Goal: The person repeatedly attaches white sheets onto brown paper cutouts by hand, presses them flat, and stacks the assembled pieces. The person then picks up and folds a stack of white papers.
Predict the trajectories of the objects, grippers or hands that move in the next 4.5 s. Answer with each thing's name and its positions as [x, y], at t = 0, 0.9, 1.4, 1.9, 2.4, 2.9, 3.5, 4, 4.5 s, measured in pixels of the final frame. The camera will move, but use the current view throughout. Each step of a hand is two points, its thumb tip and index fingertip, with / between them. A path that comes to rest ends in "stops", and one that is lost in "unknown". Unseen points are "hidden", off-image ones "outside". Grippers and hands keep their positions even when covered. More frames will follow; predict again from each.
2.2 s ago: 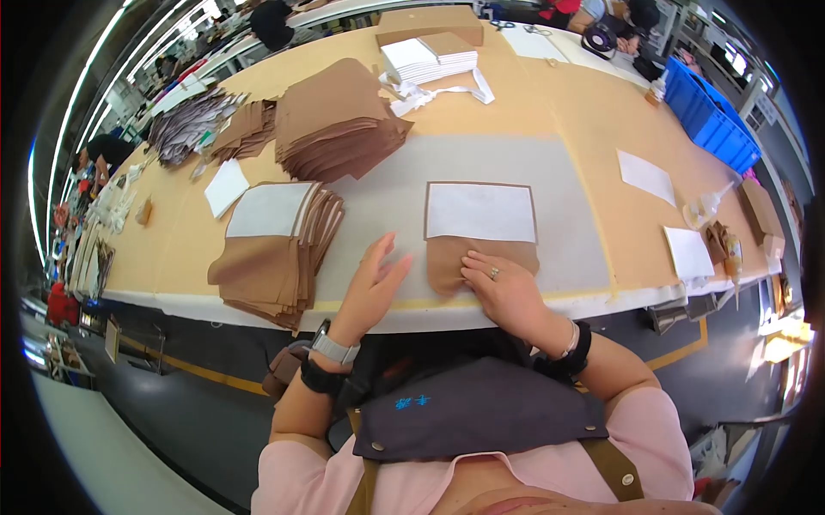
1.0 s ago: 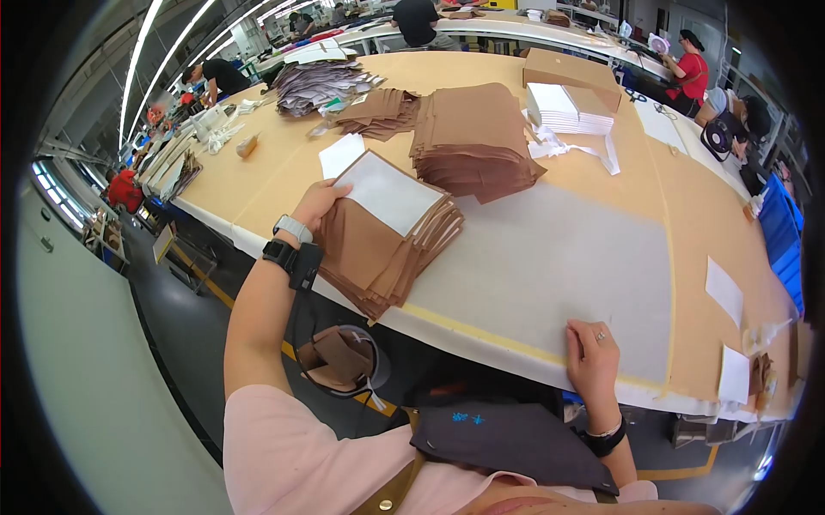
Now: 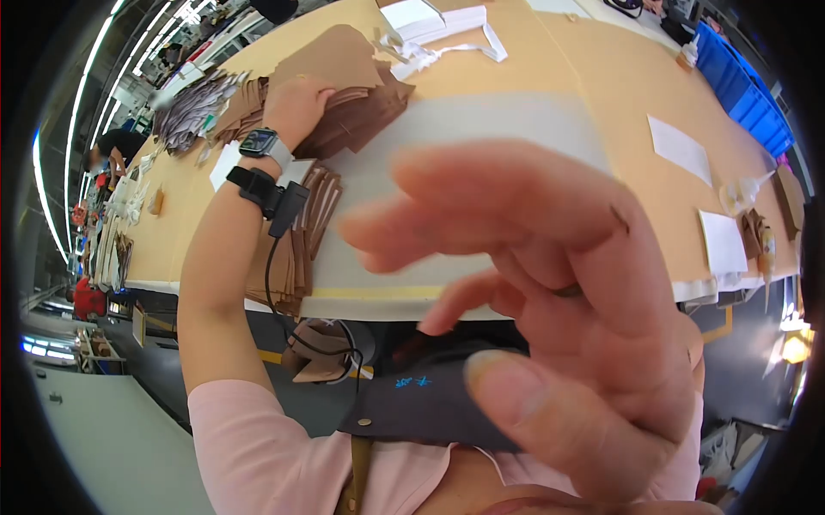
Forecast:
brown paper cutout: [327, 62] [397, 122] [457, 182] [492, 216] [484, 225] stops
white rectangular sheet: [679, 148] [679, 148] [679, 148] [679, 148] [693, 148] [578, 125] [512, 283] [487, 200] [461, 165]
left hand: [330, 91]/[328, 89] [327, 74]/[323, 72] [472, 232]/[481, 226] [503, 225]/[508, 176] [505, 221]/[507, 173] [498, 191]/[483, 133] [486, 292]/[517, 268] [446, 217]/[454, 178] [418, 154]/[422, 149]
right hand: [497, 352]/[462, 199] [408, 239]/[386, 114] [522, 236]/[506, 196] [520, 292]/[523, 253] [661, 163]/[662, 161] [612, 177]/[595, 166] [587, 298]/[539, 207] [541, 208]/[533, 194] [504, 161]/[500, 163]

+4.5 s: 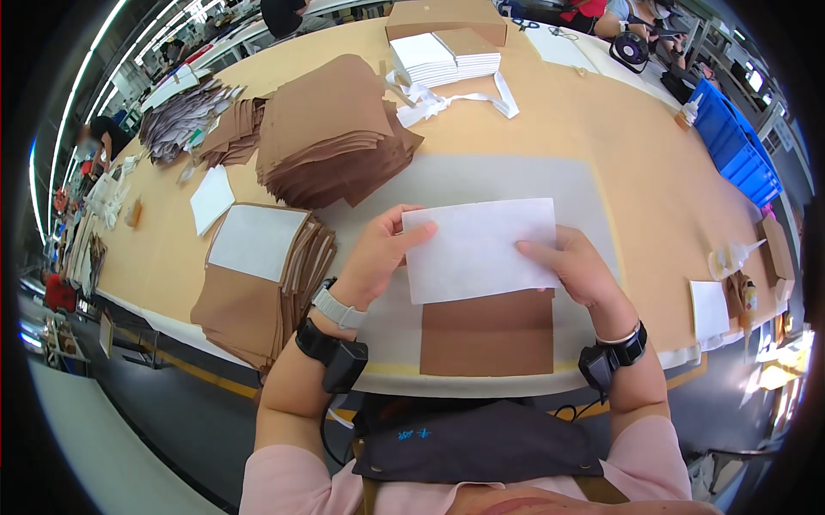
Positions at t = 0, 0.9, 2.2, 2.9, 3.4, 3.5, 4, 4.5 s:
white rectangular sheet: [481, 250] [478, 242] [480, 239] [489, 239] [500, 236] stops
left hand: [430, 226]/[433, 218] [418, 233]/[415, 225] [426, 238]/[427, 228] stops
right hand: [522, 244]/[514, 242] [526, 249]/[519, 252] [525, 248]/[517, 250] [538, 246]/[541, 261] [545, 240]/[552, 262] stops

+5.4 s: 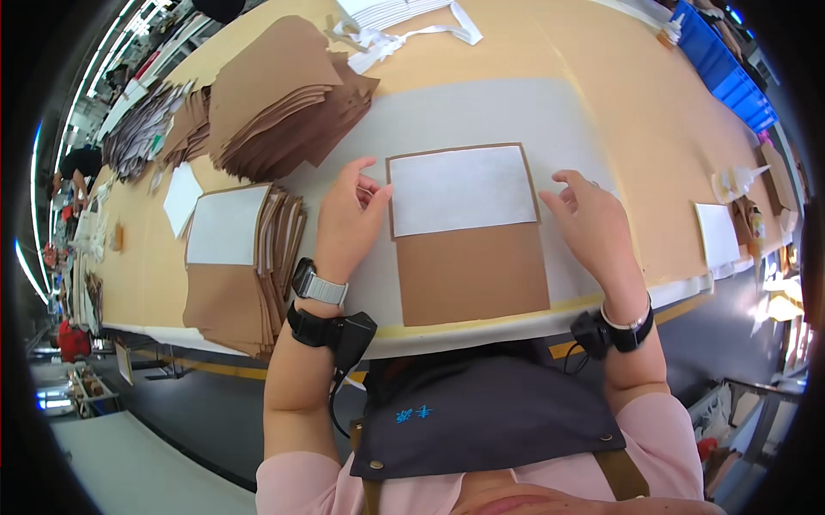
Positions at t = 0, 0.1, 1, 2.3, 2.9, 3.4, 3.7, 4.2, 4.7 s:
brown paper cutout: [468, 239] [468, 239] [468, 239] [468, 239] [468, 239] [468, 239] [455, 244] [422, 313] [221, 282]
white rectangular sheet: [462, 189] [462, 189] [462, 189] [462, 189] [462, 189] [462, 189] [443, 215] [412, 284] [211, 244]
left hand: [387, 190]/[375, 165] [382, 201]/[367, 171] [387, 226]/[393, 196] [430, 204]/[403, 158] [440, 194]/[427, 154] [395, 229]/[371, 186] [369, 271]/[346, 232] [394, 272]/[393, 251] [189, 252]/[192, 235]
right hand: [547, 198]/[562, 193] [539, 220]/[553, 196] [510, 268]/[528, 218] [486, 194]/[503, 144] [439, 195]/[439, 148] [500, 208]/[518, 155] [459, 298]/[451, 278] [443, 373]/[432, 357] [468, 288]/[459, 278]

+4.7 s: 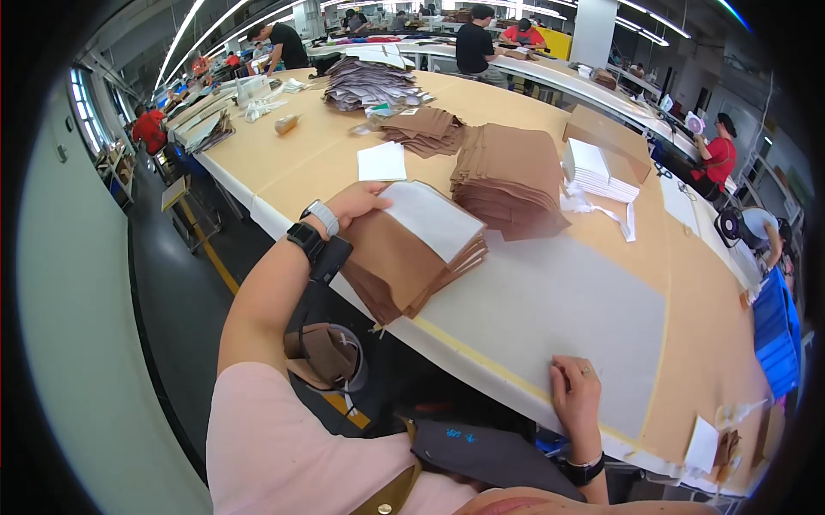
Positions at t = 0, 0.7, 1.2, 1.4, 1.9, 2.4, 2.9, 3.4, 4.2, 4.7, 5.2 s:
brown paper cutout: [511, 156] [511, 156] [519, 156] [519, 154] [519, 154] [524, 156] [555, 220] [565, 335] [570, 347] [570, 356] [570, 356]
left hand: [394, 201]/[400, 195] [409, 180]/[404, 167] [526, 189]/[529, 178] [527, 186]/[523, 180] [520, 172]/[517, 173] [522, 169]/[528, 166] [573, 272]/[574, 269] [552, 374]/[562, 368] [547, 387]/[555, 383] [579, 362]/[591, 346] [579, 354]/[581, 349]
right hand: [556, 370]/[558, 360] [558, 368]/[560, 362] [564, 369]/[566, 366] [564, 370]/[565, 368] [564, 370]/[565, 368] [564, 371]/[565, 368] [585, 365]/[611, 344] [593, 398]/[602, 371] [588, 414]/[593, 394] [652, 417]/[664, 403] [698, 438]/[695, 444]

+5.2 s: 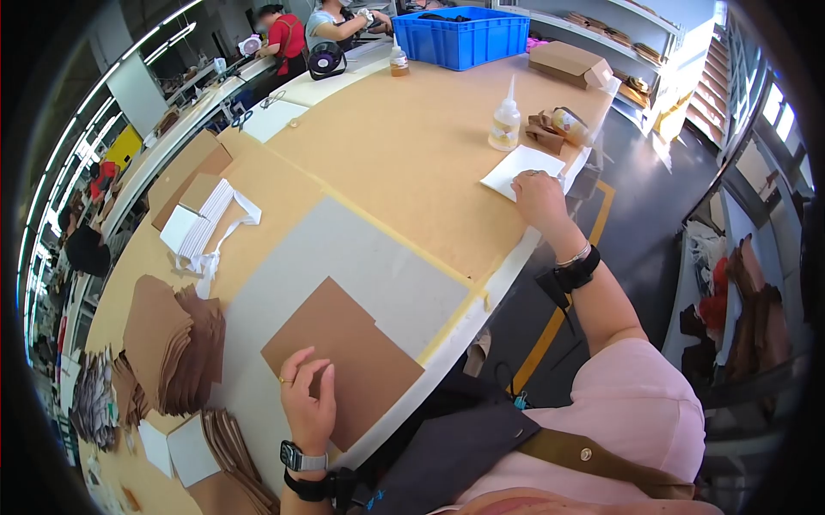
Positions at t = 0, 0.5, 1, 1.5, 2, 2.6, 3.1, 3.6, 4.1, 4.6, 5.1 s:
white rectangular sheet: [521, 171] [521, 172] [520, 170] [549, 119] [363, 347] [312, 368] [295, 331] [303, 332] [308, 336] stops
left hand: [329, 371]/[325, 365] [320, 370]/[319, 369] [321, 369]/[320, 368] [320, 370]/[319, 368] [361, 386]/[291, 319] [316, 391]/[306, 361] [264, 357]/[266, 349] [261, 361]/[257, 358] [266, 363]/[260, 361] stops
right hand: [510, 185]/[517, 188] [514, 190]/[520, 194] [525, 171]/[526, 171] [565, 116]/[560, 118] [403, 328]/[383, 332] [322, 336]/[308, 328] [308, 307]/[310, 300] [318, 306]/[324, 306] [321, 311]/[326, 311] stops

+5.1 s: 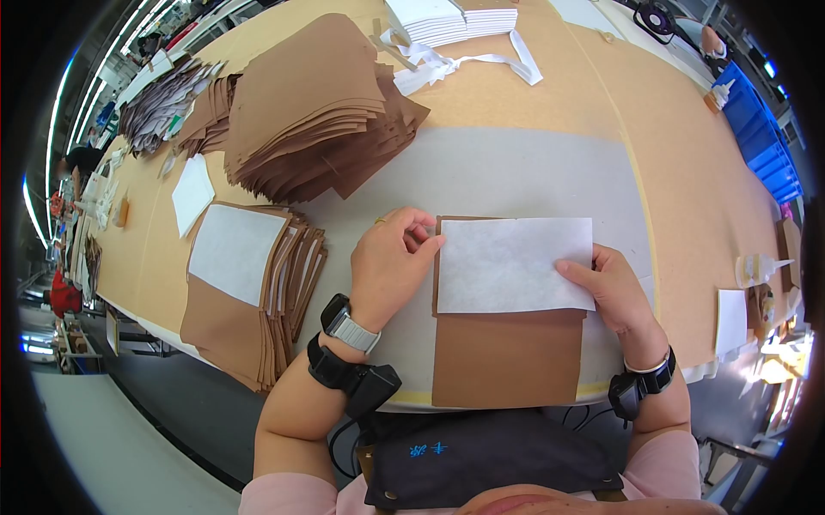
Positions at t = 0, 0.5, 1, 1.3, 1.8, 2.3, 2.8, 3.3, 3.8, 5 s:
left hand: [439, 243]/[429, 228] [440, 242]/[430, 227] [441, 241]/[432, 227] [441, 240]/[432, 228] [440, 242]/[432, 227] [439, 242]/[432, 228] [440, 242]/[431, 228] [445, 231]/[433, 223] [436, 227]/[422, 216] [439, 222]/[424, 212]
right hand: [559, 262]/[552, 259] [569, 262]/[568, 270] [582, 255]/[585, 280] [581, 256]/[586, 283] [578, 255]/[584, 280] [576, 256]/[583, 280] [587, 254]/[597, 286] [604, 243]/[583, 225] [607, 248]/[586, 228] [613, 248]/[594, 230]

